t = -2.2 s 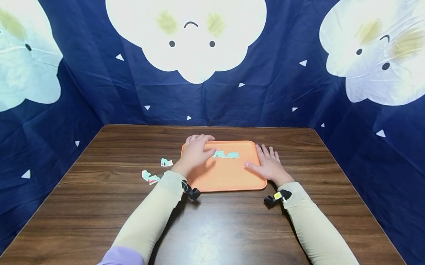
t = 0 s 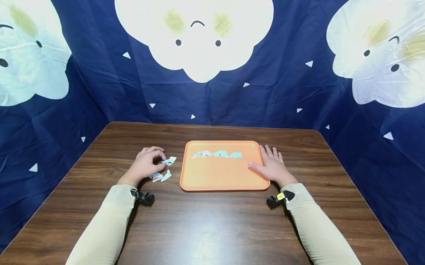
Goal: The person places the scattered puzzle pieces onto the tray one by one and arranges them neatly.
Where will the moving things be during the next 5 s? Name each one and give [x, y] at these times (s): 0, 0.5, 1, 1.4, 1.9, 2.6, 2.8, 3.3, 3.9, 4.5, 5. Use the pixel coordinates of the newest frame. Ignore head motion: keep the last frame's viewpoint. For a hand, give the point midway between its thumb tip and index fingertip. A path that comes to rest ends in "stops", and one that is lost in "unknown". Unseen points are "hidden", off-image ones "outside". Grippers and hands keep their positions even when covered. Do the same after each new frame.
pale blue puzzle piece with dark spot: [169, 160] [170, 160] [172, 158] [181, 154] [195, 150] [213, 151] [217, 151] [227, 152] [237, 153] [245, 155] [248, 155]
left hand: [159, 162] [167, 160] [169, 160] [177, 156] [191, 153] [209, 153] [213, 154] [223, 154] [234, 155] [243, 156] [244, 158]

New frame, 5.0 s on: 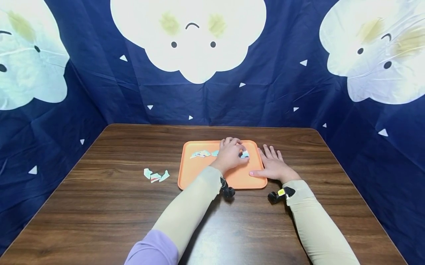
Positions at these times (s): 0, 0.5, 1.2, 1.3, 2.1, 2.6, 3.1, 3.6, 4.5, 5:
left hand: [241, 158] [241, 160] [242, 159] [242, 159] [236, 153] [226, 152] [211, 150] [190, 151] [158, 160] [146, 169]

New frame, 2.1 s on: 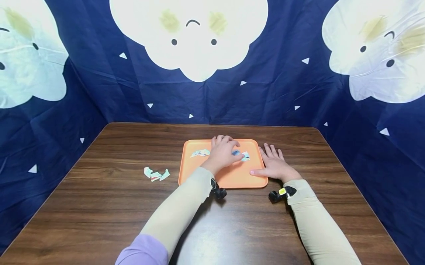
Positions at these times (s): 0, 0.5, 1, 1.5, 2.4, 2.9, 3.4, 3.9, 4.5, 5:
pale blue angular puzzle piece: [147, 172] [147, 172] [147, 172] [147, 172] [147, 171] [147, 171] [147, 173] [145, 175] [148, 171] [166, 169]
left hand: [237, 152] [227, 150] [212, 149] [190, 150] [158, 159] [146, 168] [143, 175] [140, 178] [143, 172] [161, 171]

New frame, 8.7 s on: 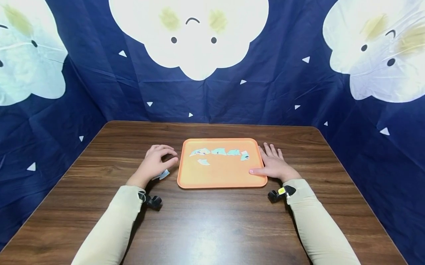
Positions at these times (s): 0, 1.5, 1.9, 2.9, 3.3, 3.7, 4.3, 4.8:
pale blue puzzle piece with red stripe: [155, 177] [156, 174] [155, 172] [156, 169] [168, 166] [176, 164] [191, 162] [202, 160]
left hand: [171, 158] [146, 176] [147, 174] [150, 172] [162, 168] [171, 166] [185, 163] [196, 162]

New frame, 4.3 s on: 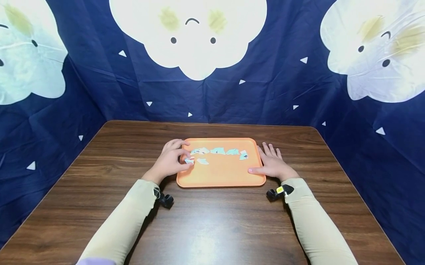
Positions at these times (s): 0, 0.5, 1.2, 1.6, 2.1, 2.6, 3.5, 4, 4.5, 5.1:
pale blue puzzle piece with red stripe: [190, 161] [201, 160] [213, 159] stops
left hand: [185, 163] [195, 161] [208, 161] [210, 162] [211, 162] [209, 159] [177, 159] [165, 167] [158, 172] [157, 173]

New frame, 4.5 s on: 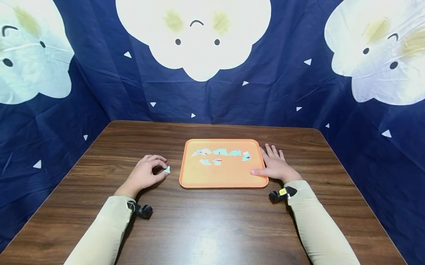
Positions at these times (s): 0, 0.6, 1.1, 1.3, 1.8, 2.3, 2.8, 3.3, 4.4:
narrow pointed pale blue puzzle piece: [166, 171] [165, 170] [170, 164] [174, 161] [189, 156] [201, 155] [214, 156] [226, 159] [234, 160]
left hand: [161, 172] [160, 173] [164, 167] [169, 163] [185, 157] [197, 156] [210, 158] [221, 160] [232, 162]

